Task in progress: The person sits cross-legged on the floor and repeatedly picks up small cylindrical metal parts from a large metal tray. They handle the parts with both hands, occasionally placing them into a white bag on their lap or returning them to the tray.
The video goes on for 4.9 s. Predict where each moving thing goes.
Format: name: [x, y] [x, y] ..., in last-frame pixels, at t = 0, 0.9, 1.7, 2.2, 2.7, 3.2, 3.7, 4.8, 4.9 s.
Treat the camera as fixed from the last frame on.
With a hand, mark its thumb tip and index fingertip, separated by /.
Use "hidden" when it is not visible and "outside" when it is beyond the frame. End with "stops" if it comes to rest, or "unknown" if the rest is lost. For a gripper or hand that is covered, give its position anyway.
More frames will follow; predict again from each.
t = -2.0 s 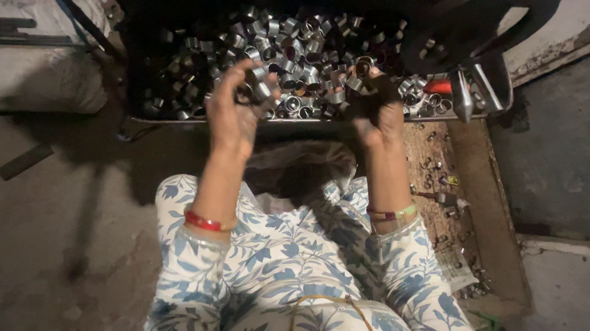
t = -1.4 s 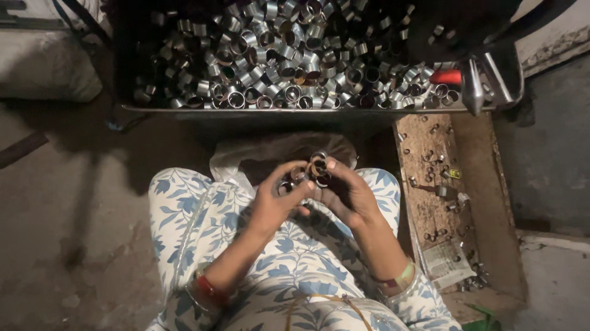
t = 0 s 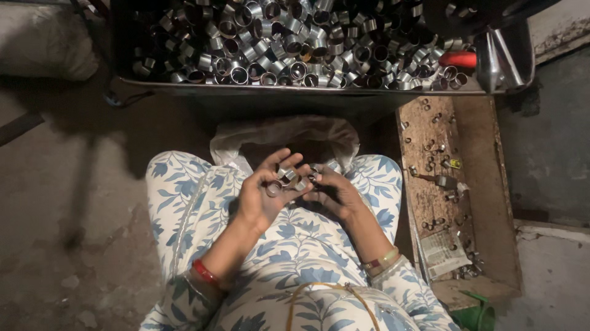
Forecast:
handful of metal rings: [286, 179] [264, 173] [267, 172] [276, 180] [279, 182] [280, 179] [281, 182] [276, 179] [276, 179]
small bunch of metal rings: [314, 177] [324, 178] [314, 178] [309, 179] [307, 187] [305, 186] [308, 189] [304, 185] [304, 185]
left hand: [273, 175]/[288, 151] [259, 158]/[265, 152] [267, 165]/[268, 150] [278, 165]/[283, 159] [280, 172]/[289, 162] [275, 173]/[286, 161] [280, 169]/[287, 165] [272, 159]/[287, 163] [273, 159]/[287, 162]
right hand: [319, 177]/[311, 168] [330, 169]/[328, 167] [312, 174]/[308, 169] [311, 177]/[305, 163] [304, 185]/[295, 174] [303, 191]/[293, 172] [301, 185]/[293, 175] [303, 179]/[297, 175] [304, 178]/[297, 174]

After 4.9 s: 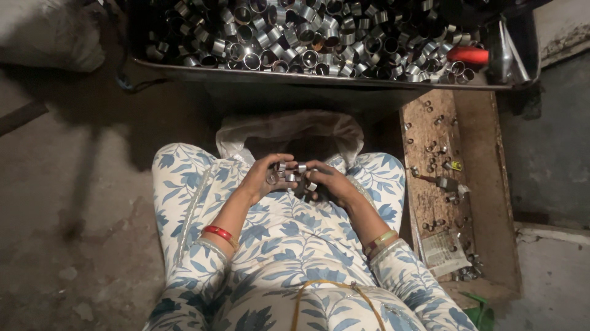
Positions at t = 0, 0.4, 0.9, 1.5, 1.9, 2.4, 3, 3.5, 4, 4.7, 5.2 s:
handful of metal rings: [281, 174] [280, 173] [289, 186] [280, 173] [274, 165] [275, 164] [281, 171] [289, 177] [285, 180] [284, 172] [279, 159]
left hand: [278, 153]/[292, 157] [278, 156]/[289, 155] [300, 178]/[302, 175] [279, 157]/[287, 156] [268, 146]/[280, 149] [269, 150]/[278, 147] [285, 163]/[289, 155] [293, 176]/[298, 165] [285, 162]/[294, 164] [281, 167]/[291, 159] [269, 147]/[268, 136]
right hand: [309, 173]/[302, 170] [310, 175]/[304, 172] [304, 183]/[296, 177] [309, 176]/[299, 166] [307, 179]/[298, 168] [309, 176]/[300, 171] [310, 179]/[300, 164] [308, 183]/[299, 175] [311, 185]/[301, 175] [309, 178]/[302, 174] [305, 176]/[300, 174]

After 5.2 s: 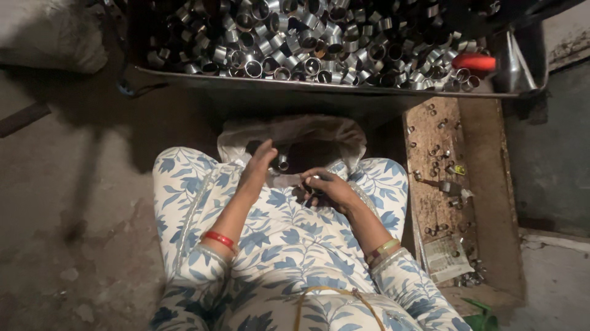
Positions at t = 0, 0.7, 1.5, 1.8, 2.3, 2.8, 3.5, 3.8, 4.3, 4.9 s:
small bunch of metal rings: [313, 184] [311, 182] [320, 186] [323, 184] [320, 181] [338, 164] [328, 180] [328, 179] [330, 182] [315, 178]
handful of metal rings: hidden hidden [238, 13] [202, 25] [289, 150] [291, 160] hidden hidden hidden hidden
handful of metal rings: hidden hidden hidden hidden hidden hidden hidden hidden [239, 40] [234, 84]
left hand: [272, 151]/[271, 139] [285, 62]/[229, 12] [248, 15]/[237, 0] outside [273, 135]/[286, 125] [280, 143]/[293, 143] [263, 69]/[225, 27] [256, 69]/[232, 17] [248, 45]/[242, 20] [223, 62]/[235, 49]
right hand: [308, 180]/[302, 178] [305, 182]/[300, 177] [321, 173]/[313, 171] [322, 169]/[314, 167] [326, 166]/[314, 165] [346, 156]/[339, 146] [330, 173]/[326, 168] [329, 173]/[325, 169] [331, 172]/[325, 168] [320, 164]/[309, 163]

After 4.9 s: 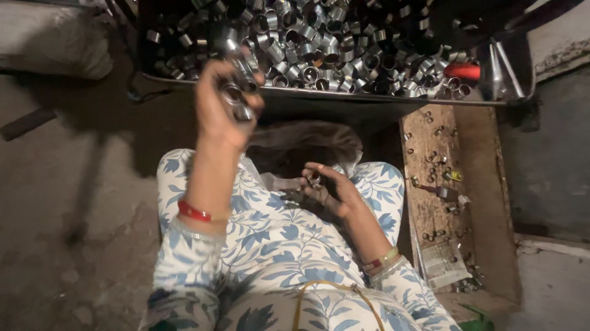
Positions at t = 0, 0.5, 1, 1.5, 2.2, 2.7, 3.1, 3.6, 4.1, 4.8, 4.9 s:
small bunch of metal rings: [315, 180] [312, 172] [360, 172] [352, 175] [331, 187] [328, 192] [323, 192] [325, 186] [322, 173] [342, 179] [339, 182]
handful of metal rings: [237, 87] [289, 183] [284, 169] [286, 162] hidden hidden hidden hidden hidden hidden hidden
handful of metal rings: hidden hidden hidden hidden hidden hidden [205, 45] [264, 102] [292, 155] hidden hidden
left hand: [227, 66]/[239, 54] [291, 163]/[306, 156] [276, 143]/[299, 148] [279, 144]/[302, 134] [282, 83]/[267, 57] [251, 67]/[246, 47] [191, 16]/[187, 12] [240, 84]/[251, 81] [273, 133]/[291, 135] [300, 79]/[276, 34] [296, 79]/[269, 26]
right hand: [320, 167]/[309, 165] [311, 169]/[307, 161] [377, 151]/[353, 156] [368, 159]/[345, 162] [336, 179]/[327, 166] [331, 182]/[320, 171] [325, 183]/[315, 172] [328, 176]/[318, 166] [308, 159]/[313, 132] [339, 159]/[340, 145] [333, 166]/[334, 151]

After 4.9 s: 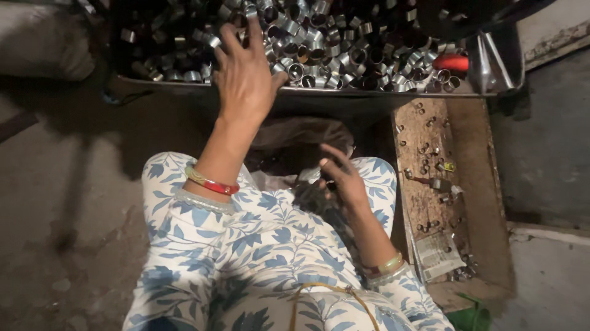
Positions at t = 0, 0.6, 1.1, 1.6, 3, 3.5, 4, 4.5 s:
small bunch of metal rings: [330, 179] [318, 186] [314, 164] [316, 155] [328, 171] [329, 168] [332, 166] [324, 157]
handful of metal rings: hidden [220, 39] [269, 134] [296, 162] hidden hidden hidden hidden
handful of metal rings: hidden hidden hidden hidden hidden hidden [236, 31] [282, 106]
left hand: [282, 76]/[252, 22] [222, 33]/[205, 22] [243, 121]/[267, 109] [293, 150]/[301, 150] [275, 78]/[260, 37] [271, 63]/[268, 27] [229, 27]/[228, 8] [260, 107]/[270, 79]
right hand: [323, 163]/[324, 149] [317, 166]/[304, 162] [318, 169]/[313, 145] [311, 163]/[312, 135] [323, 176]/[324, 159] [325, 171]/[324, 156] [329, 168]/[326, 155] [329, 161]/[317, 140]

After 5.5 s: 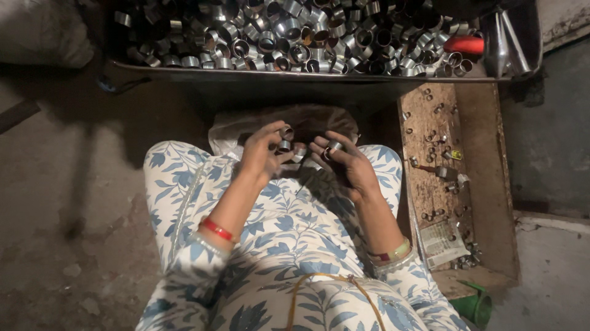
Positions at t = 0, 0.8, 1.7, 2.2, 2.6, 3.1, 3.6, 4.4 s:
small bunch of metal rings: [333, 150] [321, 159] [309, 156] hidden hidden hidden hidden hidden
handful of metal rings: [287, 143] [281, 142] [294, 155] [297, 165] [298, 169] [292, 166] [288, 154] [294, 148]
left hand: [278, 139]/[283, 123] [276, 136]/[281, 128] [289, 138]/[298, 139] [300, 147]/[302, 152] [302, 150]/[305, 156] [294, 148]/[298, 154] [288, 136]/[295, 141] [282, 131]/[297, 131]
right hand: [332, 151]/[327, 133] [323, 160]/[313, 143] [308, 163]/[312, 130] [325, 47]/[372, 9] [323, 50]/[368, 11] [339, 34]/[376, 3] outside [303, 108]/[304, 99]

